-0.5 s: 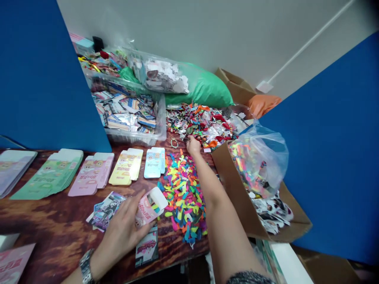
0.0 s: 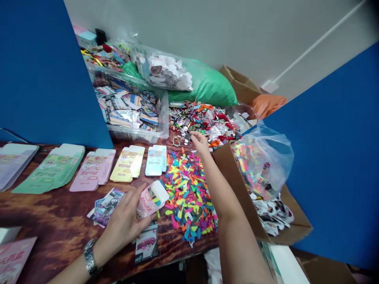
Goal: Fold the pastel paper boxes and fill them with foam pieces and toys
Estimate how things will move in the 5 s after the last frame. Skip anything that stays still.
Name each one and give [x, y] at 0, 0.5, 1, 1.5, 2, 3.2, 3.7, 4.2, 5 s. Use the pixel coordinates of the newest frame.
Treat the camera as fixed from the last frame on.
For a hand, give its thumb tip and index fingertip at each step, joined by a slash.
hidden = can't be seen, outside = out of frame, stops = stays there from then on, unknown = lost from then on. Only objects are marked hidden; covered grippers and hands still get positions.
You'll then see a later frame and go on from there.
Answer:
pink paper box: [151, 200] [140, 190] [140, 188] [138, 194] [131, 205] [117, 223] [114, 224] [48, 257] [23, 274]
pink paper box: [91, 170] [91, 170] [91, 170] [91, 170] [91, 170] [91, 170] [91, 170] [91, 170] [81, 186]
small dark toy packet: [188, 136] [155, 169] hidden hidden hidden hidden hidden hidden hidden
beaded bracelet: [176, 141] [176, 141] [175, 142] [175, 144] [144, 192] hidden hidden hidden hidden
left hand: [151, 210]/[146, 185] [145, 198]/[136, 176] [144, 198]/[133, 176] [142, 204]/[132, 181] [136, 215]/[128, 189] [126, 231]/[105, 206] [123, 231]/[97, 209] [57, 269]/[39, 237] [77, 225]/[13, 203]
right hand: [191, 134]/[189, 133] [161, 164]/[157, 161] [169, 149]/[165, 147] [175, 146]/[171, 142] [141, 204]/[130, 206] [126, 232]/[112, 228] [123, 239]/[102, 230] [100, 218]/[87, 205] [80, 182]/[70, 175]

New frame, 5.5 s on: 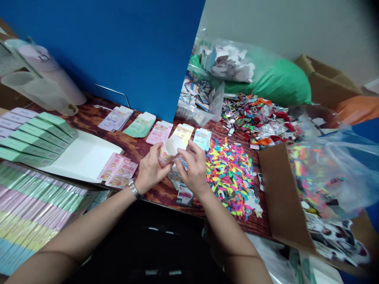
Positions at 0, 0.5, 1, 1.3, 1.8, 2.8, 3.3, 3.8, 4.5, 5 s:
pink paper box: [170, 150] [175, 160] [173, 160] [173, 162] [182, 156] [168, 160] [176, 169] [184, 167] [190, 172] [196, 175]
printed card packet: hidden hidden hidden hidden hidden [202, 158] [196, 163] [190, 167] [196, 172] [203, 175]
small white foam piece: hidden hidden hidden hidden hidden hidden hidden [251, 191] [242, 190] [235, 182]
left hand: [170, 161]/[163, 142] [174, 171]/[175, 153] [174, 169]/[169, 143] [174, 170]/[170, 144] [179, 175]/[174, 146] [170, 170]/[165, 153] [182, 177]/[182, 161] [189, 179]/[188, 157] [194, 183]/[195, 161] [195, 183]/[197, 165]
right hand: [177, 159]/[177, 148] [184, 155]/[178, 153] [180, 164]/[174, 153] [179, 169]/[177, 152] [196, 154]/[198, 141] [214, 158]/[210, 153] [183, 170]/[180, 159] [248, 190]/[253, 181] [247, 188]/[245, 185] [234, 180]/[230, 181]

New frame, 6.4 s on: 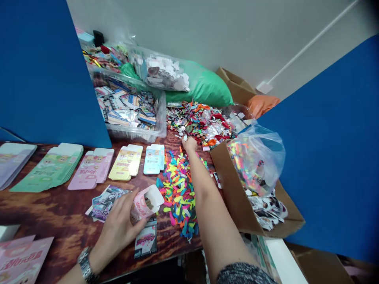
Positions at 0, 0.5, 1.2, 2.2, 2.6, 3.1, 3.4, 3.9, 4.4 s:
pink paper box: [146, 204] [146, 198] [137, 190] [117, 216] [115, 222] [118, 225] [117, 226] [113, 232] [108, 239]
small clear toy packet: hidden [186, 134] [176, 163] [122, 215] hidden hidden hidden hidden hidden
left hand: [146, 212]/[139, 189] [143, 208]/[139, 185] [141, 199]/[131, 180] [129, 220]/[118, 195] [131, 225]/[111, 196] [131, 226]/[112, 201] [131, 229]/[121, 206] [131, 230]/[113, 201] [127, 229]/[108, 205]
right hand: [183, 139]/[187, 141] [186, 136]/[186, 136] [174, 166]/[175, 167] [128, 218]/[114, 214] [133, 226]/[128, 217] [132, 220]/[128, 219] [140, 220]/[128, 215] [130, 220]/[122, 219] [125, 232]/[114, 215]

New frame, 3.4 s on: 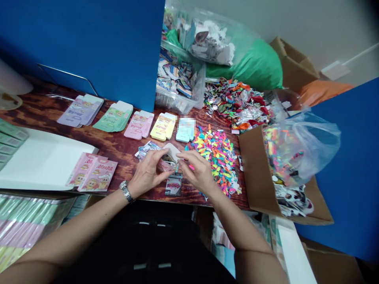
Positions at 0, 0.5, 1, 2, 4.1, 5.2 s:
pink paper box: [169, 158] [166, 160] [164, 163] [115, 180] [112, 178] [112, 178]
pink paper box: [139, 125] [139, 125] [139, 125] [134, 126] [154, 164] [166, 164]
left hand: [170, 170]/[168, 149] [170, 171]/[163, 144] [166, 170]/[160, 145] [139, 156]/[118, 127] [168, 176]/[143, 135] [168, 171]/[166, 152]
right hand: [181, 162]/[174, 155] [174, 160]/[169, 157] [169, 167]/[165, 152] [141, 117]/[138, 110] [172, 147]/[170, 144] [178, 163]/[169, 158]

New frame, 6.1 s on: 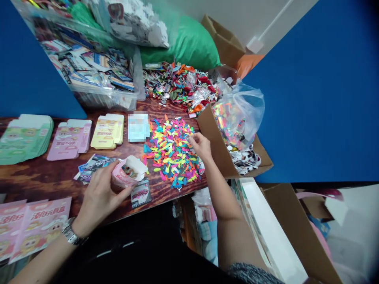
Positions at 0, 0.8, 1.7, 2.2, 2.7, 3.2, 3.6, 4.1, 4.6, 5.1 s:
pink paper box: [128, 173] [137, 168] [131, 162] [129, 159] [108, 167] [94, 176] [93, 179] [94, 181] [85, 188] [83, 190]
orange toy packet: hidden [191, 111] [191, 109] [184, 102] [88, 160] [48, 189] [66, 191] [82, 192] hidden hidden
left hand: [131, 182]/[122, 159] [138, 178]/[133, 157] [134, 175]/[123, 153] [134, 170]/[121, 149] [119, 176]/[102, 154] [117, 181]/[95, 159] [115, 184]/[92, 160] [118, 188]/[106, 166] [115, 188]/[90, 163] [117, 186]/[80, 163]
right hand: [188, 139]/[188, 139] [144, 167]/[140, 168] [191, 111]/[189, 111] [185, 100]/[181, 96] [122, 153]/[110, 150] [107, 166]/[92, 163] [111, 182]/[110, 181] [116, 186]/[106, 180] [111, 178]/[98, 175] [112, 182]/[92, 174]

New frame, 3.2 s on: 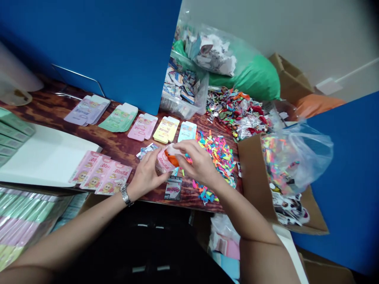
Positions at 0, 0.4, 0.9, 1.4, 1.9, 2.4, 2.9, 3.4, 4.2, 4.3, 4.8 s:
pink paper box: [166, 159] [170, 162] [170, 163] [167, 165] [166, 166] [159, 169] [128, 174] [125, 175] [119, 176] stops
pink paper box: [142, 127] [142, 127] [142, 127] [142, 127] [142, 127] [142, 127] [142, 127] [140, 128] [162, 149] [167, 153] [170, 160]
orange toy packet: [173, 159] [173, 163] [174, 168] hidden hidden hidden hidden hidden hidden hidden hidden
left hand: [169, 169]/[163, 147] [169, 172]/[167, 148] [169, 175]/[171, 155] [167, 175]/[165, 149] [168, 174]/[162, 147] [159, 175]/[154, 149] [133, 180]/[139, 162] [132, 171]/[131, 150] [164, 161]/[157, 138] [166, 164]/[161, 139] [166, 172]/[169, 152]
right hand: [178, 156]/[171, 151] [171, 169]/[168, 167] [175, 173]/[169, 166] [176, 166]/[169, 160] [174, 169]/[167, 158] [166, 170]/[163, 155] [145, 166]/[137, 154] [142, 132]/[141, 114] [173, 157]/[172, 147] [173, 162]/[170, 153] [176, 158]/[173, 156]

